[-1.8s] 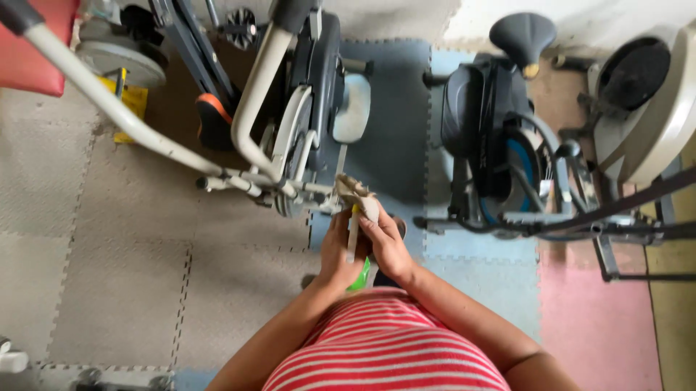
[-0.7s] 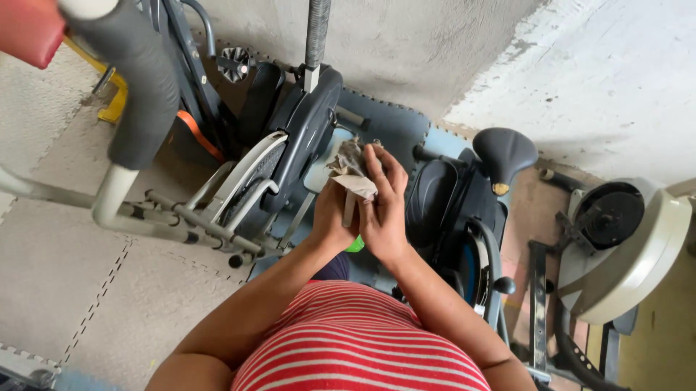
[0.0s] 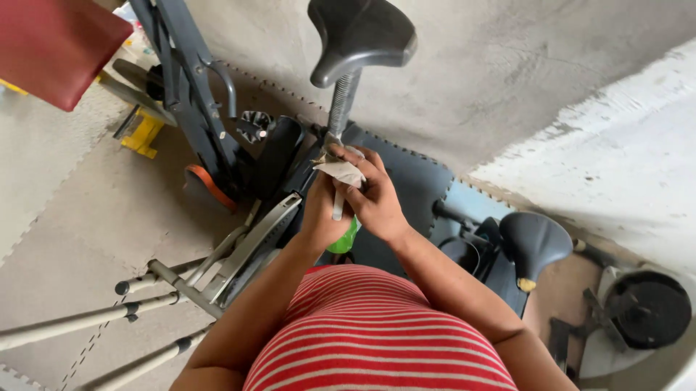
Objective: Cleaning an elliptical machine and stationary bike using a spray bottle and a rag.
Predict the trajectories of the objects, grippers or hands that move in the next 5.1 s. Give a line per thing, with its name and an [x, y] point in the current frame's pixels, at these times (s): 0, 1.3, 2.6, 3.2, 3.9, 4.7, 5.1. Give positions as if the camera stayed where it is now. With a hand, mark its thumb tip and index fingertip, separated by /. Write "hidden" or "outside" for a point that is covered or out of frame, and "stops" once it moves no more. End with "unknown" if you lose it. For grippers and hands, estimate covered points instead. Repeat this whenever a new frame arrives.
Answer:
green spray bottle with white and yellow nozzle: [341, 224] [338, 111] [342, 77] [329, 76] [322, 83] stops
grey-brown rag: [341, 166] [311, 89] [327, 27] [324, 36] outside outside [344, 13]
left hand: [357, 191]/[350, 165] [340, 97]/[318, 77] [341, 52]/[311, 47] [341, 61]/[316, 41] [341, 69]/[318, 42] [334, 67]/[320, 41] [336, 64]/[320, 41]
right hand: [339, 184]/[335, 148] [314, 92]/[318, 89] [331, 44]/[321, 23] [321, 45]/[317, 38] outside [331, 6]/outside [327, 32]/[325, 13]

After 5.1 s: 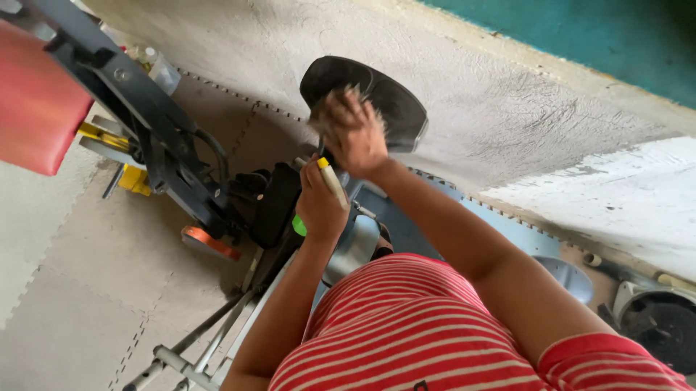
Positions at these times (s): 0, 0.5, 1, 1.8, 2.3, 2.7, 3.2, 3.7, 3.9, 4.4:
green spray bottle with white and yellow nozzle: [319, 202] [319, 201] [322, 200] [326, 195] [325, 197] [321, 198] [322, 204] [361, 215] [371, 213] [368, 215]
grey-brown rag: [341, 112] [341, 71] [345, 110] [400, 107] [375, 111] [347, 61] [330, 88] [346, 125] [374, 119] [367, 134]
left hand: [337, 177]/[317, 159] [340, 188]/[317, 159] [341, 177]/[317, 154] [340, 172]/[318, 149] [339, 172]/[317, 153] [337, 174]/[315, 154] [333, 180]/[311, 159] [374, 197]/[366, 175] [383, 193]/[377, 172] [383, 179]/[371, 163]
right hand: [323, 137]/[320, 111] [330, 82]/[334, 54] [332, 130]/[332, 100] [393, 129]/[395, 99] [352, 144]/[351, 108] [340, 72]/[349, 52] [318, 111]/[306, 79] [343, 141]/[340, 128] [369, 133]/[367, 118] [366, 156]/[355, 141]

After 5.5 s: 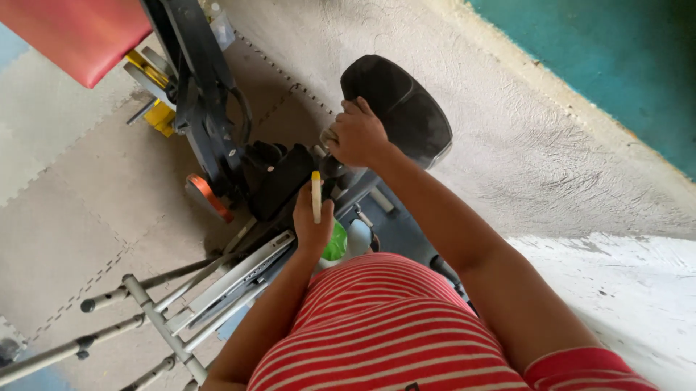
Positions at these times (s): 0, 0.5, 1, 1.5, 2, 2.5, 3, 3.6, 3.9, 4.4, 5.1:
green spray bottle with white and yellow nozzle: [325, 220] [330, 229] [325, 220] [328, 221] [318, 214] [314, 216] [319, 211] [302, 192] [299, 197] [312, 200] [311, 211]
grey-brown rag: [333, 136] [330, 165] [361, 137] [362, 129] [376, 147] [391, 137] [424, 94] [350, 82] [370, 58] [448, 113] [391, 100]
left hand: [328, 201]/[317, 179] [329, 205]/[317, 187] [327, 201]/[312, 184] [330, 204]/[314, 185] [332, 199]/[314, 181] [334, 207]/[324, 183] [340, 206]/[337, 181] [318, 182]/[306, 157] [318, 183]/[304, 160] [331, 186]/[317, 163] [329, 199]/[317, 172]
right hand: [330, 144]/[342, 134] [339, 181]/[323, 164] [361, 159]/[351, 131] [343, 123]/[355, 120] [385, 161]/[368, 139] [381, 145]/[392, 120] [409, 87]/[439, 69] [346, 92]/[342, 85] [357, 50]/[367, 50] [436, 100]/[437, 109] [378, 111]/[385, 84]

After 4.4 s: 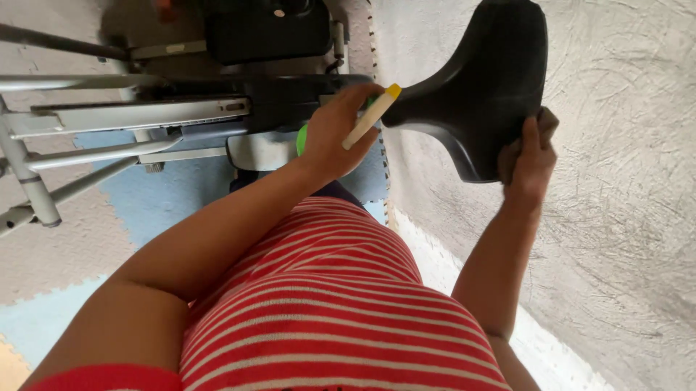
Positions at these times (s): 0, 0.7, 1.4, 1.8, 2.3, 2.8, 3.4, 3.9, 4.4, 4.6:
green spray bottle with white and yellow nozzle: [340, 128] [330, 140] [313, 145] [306, 155] [347, 143] [353, 154] [347, 142] [345, 136] stops
grey-brown rag: [527, 141] [503, 83] [400, 99] [391, 159] [428, 67] [363, 75] [364, 80] [358, 102] [343, 97] [365, 106]
left hand: [373, 130]/[380, 90] [360, 142]/[373, 102] [346, 149]/[354, 111] [340, 161]/[346, 129] [382, 156]/[401, 112] [390, 168]/[403, 116] [384, 145]/[381, 96] [384, 137]/[385, 98] [374, 143]/[380, 106] [381, 138]/[385, 109]
right hand: [535, 122]/[518, 126] [482, 82]/[513, 56] [374, 109]/[376, 98] [396, 160]/[408, 150] [452, 74]/[435, 57] [387, 75]/[374, 70] [379, 69]/[363, 77] [383, 96]/[361, 86] [356, 94]/[336, 93] [361, 106]/[341, 105]

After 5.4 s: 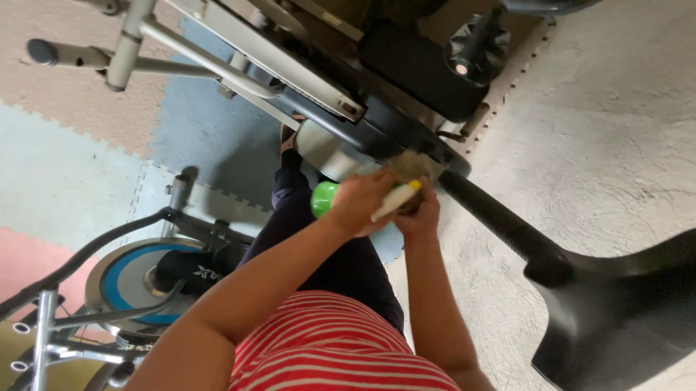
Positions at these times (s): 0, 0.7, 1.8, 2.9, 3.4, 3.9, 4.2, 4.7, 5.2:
green spray bottle with white and yellow nozzle: [357, 201] [328, 153] [300, 131] [256, 116] [231, 113] [201, 130] [199, 138] [186, 160] [189, 153]
grey-brown rag: [411, 174] [418, 126] [338, 71] [289, 127] [270, 51] [136, 15] [195, 63] [159, 46] [119, 8]
left hand: [393, 219]/[397, 183] [353, 154]/[350, 133] [318, 144]/[327, 115] [264, 115]/[262, 90] [235, 105]/[223, 77] [194, 118]/[178, 100] [192, 132]/[174, 111] [175, 151]/[157, 136] [182, 147]/[162, 129]
right hand: [426, 178]/[413, 167] [399, 130]/[414, 121] [353, 86]/[334, 70] [282, 130]/[278, 116] [262, 72]/[258, 41] [144, 46]/[109, 16] [213, 89]/[184, 70] [184, 70]/[149, 31] [125, 41]/[120, 45]

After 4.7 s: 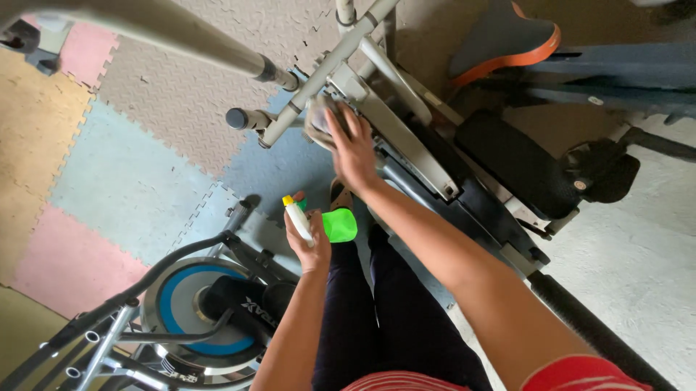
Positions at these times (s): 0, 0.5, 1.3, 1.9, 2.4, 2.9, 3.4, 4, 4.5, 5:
green spray bottle with white and yellow nozzle: [321, 224] [329, 220] [376, 150] [355, 110] [360, 112] [347, 139] [318, 181] [295, 218] [289, 238] [282, 239]
grey-brown rag: [327, 122] [305, 86] [422, 93] outside outside outside [312, 65] [236, 121] [229, 111] [240, 107]
left hand: [314, 215]/[300, 197] [324, 213]/[309, 193] [375, 137]/[373, 106] [358, 95]/[353, 58] [363, 96]/[357, 60] [351, 120]/[342, 83] [313, 162]/[297, 137] [282, 200]/[266, 182] [276, 218]/[259, 198] [270, 213]/[249, 197]
right hand: [337, 142]/[328, 111] [299, 112]/[294, 115] [421, 89]/[415, 87] [401, 11]/outside outside outside [311, 86]/[310, 71] [254, 150]/[229, 129] [234, 123]/[228, 107] [242, 130]/[237, 129]

